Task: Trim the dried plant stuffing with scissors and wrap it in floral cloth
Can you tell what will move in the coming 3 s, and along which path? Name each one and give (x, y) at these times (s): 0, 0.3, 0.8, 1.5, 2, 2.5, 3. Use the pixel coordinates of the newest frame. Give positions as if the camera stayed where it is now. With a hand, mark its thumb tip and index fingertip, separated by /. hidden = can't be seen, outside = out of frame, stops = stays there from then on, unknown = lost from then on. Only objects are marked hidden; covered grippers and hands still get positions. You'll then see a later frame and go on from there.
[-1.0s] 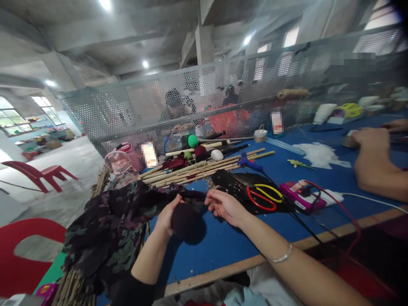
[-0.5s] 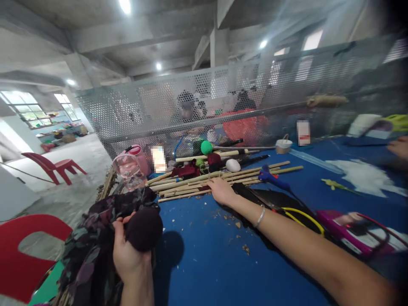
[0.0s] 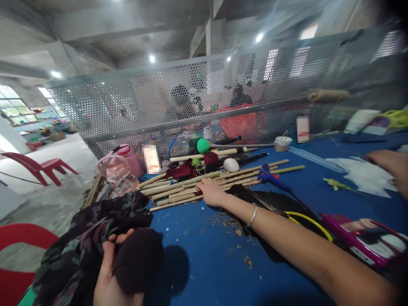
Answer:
left hand: (106, 249)/(113, 240) (105, 249)/(111, 240) (109, 254)/(116, 240) (116, 250)/(119, 237) (119, 250)/(122, 236) (118, 247)/(121, 235) (120, 243)/(124, 234)
right hand: (205, 193)/(198, 190) (203, 190)/(197, 185) (208, 180)/(204, 178) (224, 156)/(222, 151) (220, 154)/(215, 147) (200, 183)/(195, 180) (198, 180)/(197, 180)

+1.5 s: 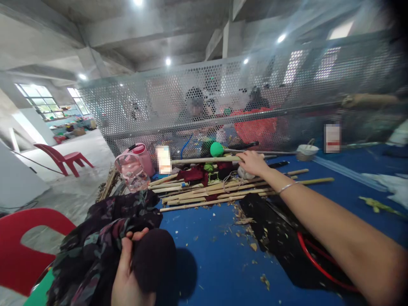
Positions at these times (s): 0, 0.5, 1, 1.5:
right hand: (239, 161)/(237, 156) (235, 160)/(231, 151) (212, 188)/(206, 184) (210, 184)/(209, 184)

